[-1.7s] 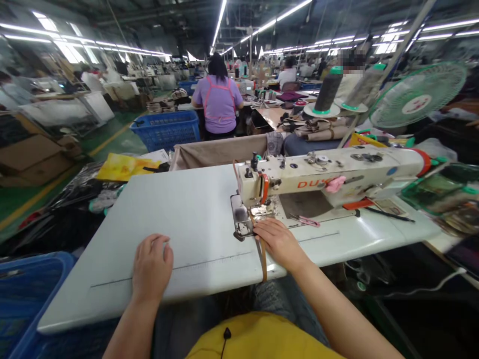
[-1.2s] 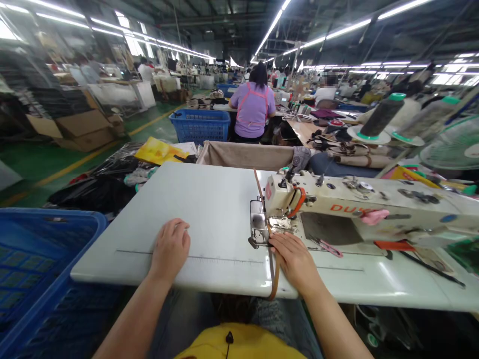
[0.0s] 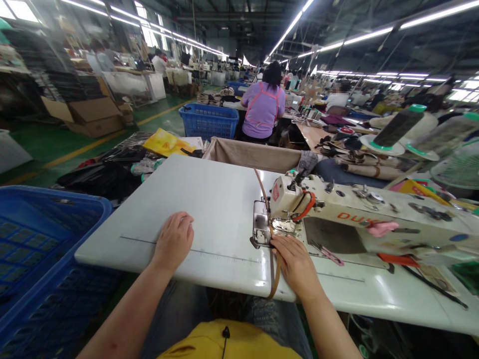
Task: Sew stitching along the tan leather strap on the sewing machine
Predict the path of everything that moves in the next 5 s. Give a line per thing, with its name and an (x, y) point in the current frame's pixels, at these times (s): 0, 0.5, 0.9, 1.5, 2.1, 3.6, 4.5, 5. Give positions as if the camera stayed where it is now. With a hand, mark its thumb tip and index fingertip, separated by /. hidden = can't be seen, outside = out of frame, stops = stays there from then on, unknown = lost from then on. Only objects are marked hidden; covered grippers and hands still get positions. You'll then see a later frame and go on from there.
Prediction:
left hand: (189, 225)/(193, 221) (219, 215)/(223, 210) (262, 198)/(256, 189) (258, 189)/(256, 186) (247, 177)/(245, 175) (247, 198)/(246, 176) (247, 196)/(238, 172) (247, 192)/(243, 182)

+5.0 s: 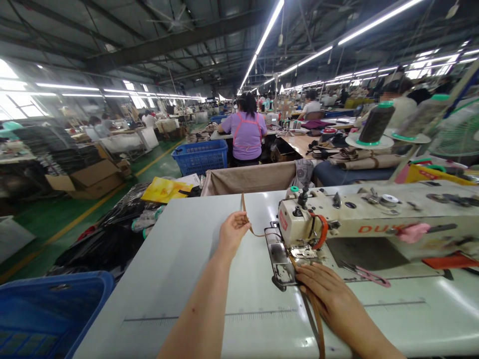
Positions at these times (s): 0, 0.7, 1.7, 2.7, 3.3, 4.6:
tan leather strap: (291, 259) (292, 259) (294, 264) (294, 265) (295, 264) (300, 273)
left hand: (252, 224)/(246, 214) (247, 218)/(245, 220) (245, 222)/(241, 218) (240, 224)/(240, 221) (241, 225)/(241, 223) (242, 227)/(241, 225)

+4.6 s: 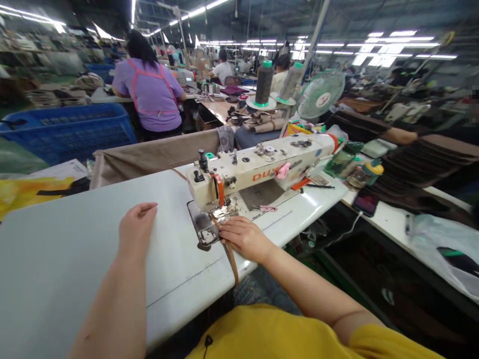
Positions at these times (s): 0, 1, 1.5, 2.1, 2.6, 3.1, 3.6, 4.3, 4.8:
tan leather strap: (219, 228) (222, 228) (222, 229) (224, 230) (221, 228) (222, 231) (223, 233) (227, 238) (218, 236)

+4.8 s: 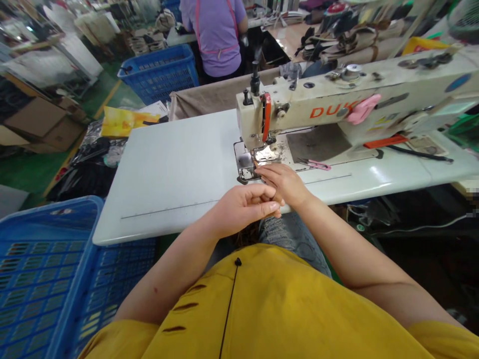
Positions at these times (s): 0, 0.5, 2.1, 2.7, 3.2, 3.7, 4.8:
tan leather strap: (257, 168) (254, 163) (264, 176) (264, 174) (266, 175) (279, 173) (293, 172)
left hand: (283, 206)/(281, 207) (315, 218)/(293, 231) (325, 298)/(311, 300) (318, 280)/(300, 282) (290, 240)/(288, 245) (266, 175)/(272, 166) (269, 170)/(274, 170)
right hand: (264, 178)/(255, 171) (259, 173)/(252, 172) (267, 184)/(260, 184) (267, 185)/(263, 187) (270, 186)/(264, 185) (300, 178)/(292, 174) (335, 163)/(320, 169)

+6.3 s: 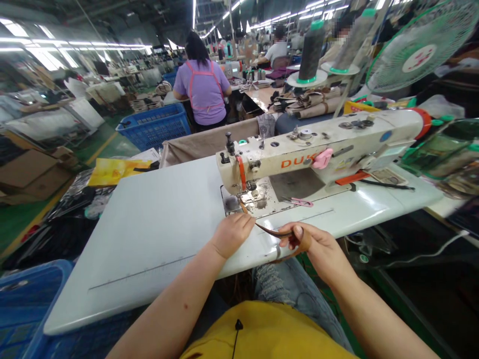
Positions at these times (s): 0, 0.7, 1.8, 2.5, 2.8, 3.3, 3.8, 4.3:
tan leather strap: (265, 229) (256, 226) (252, 234) (249, 235) (249, 233) (250, 233) (249, 231) (250, 229)
left hand: (252, 223)/(254, 220) (247, 217)/(250, 214) (242, 225)/(250, 215) (238, 224)/(245, 213) (237, 225)/(244, 212) (234, 222)/(242, 210) (232, 221)/(239, 210) (235, 223)/(244, 212)
right hand: (292, 226)/(281, 232) (281, 238)/(270, 240) (250, 234)/(241, 227) (246, 229)/(245, 224) (246, 230)/(245, 224) (245, 227)/(243, 219) stops

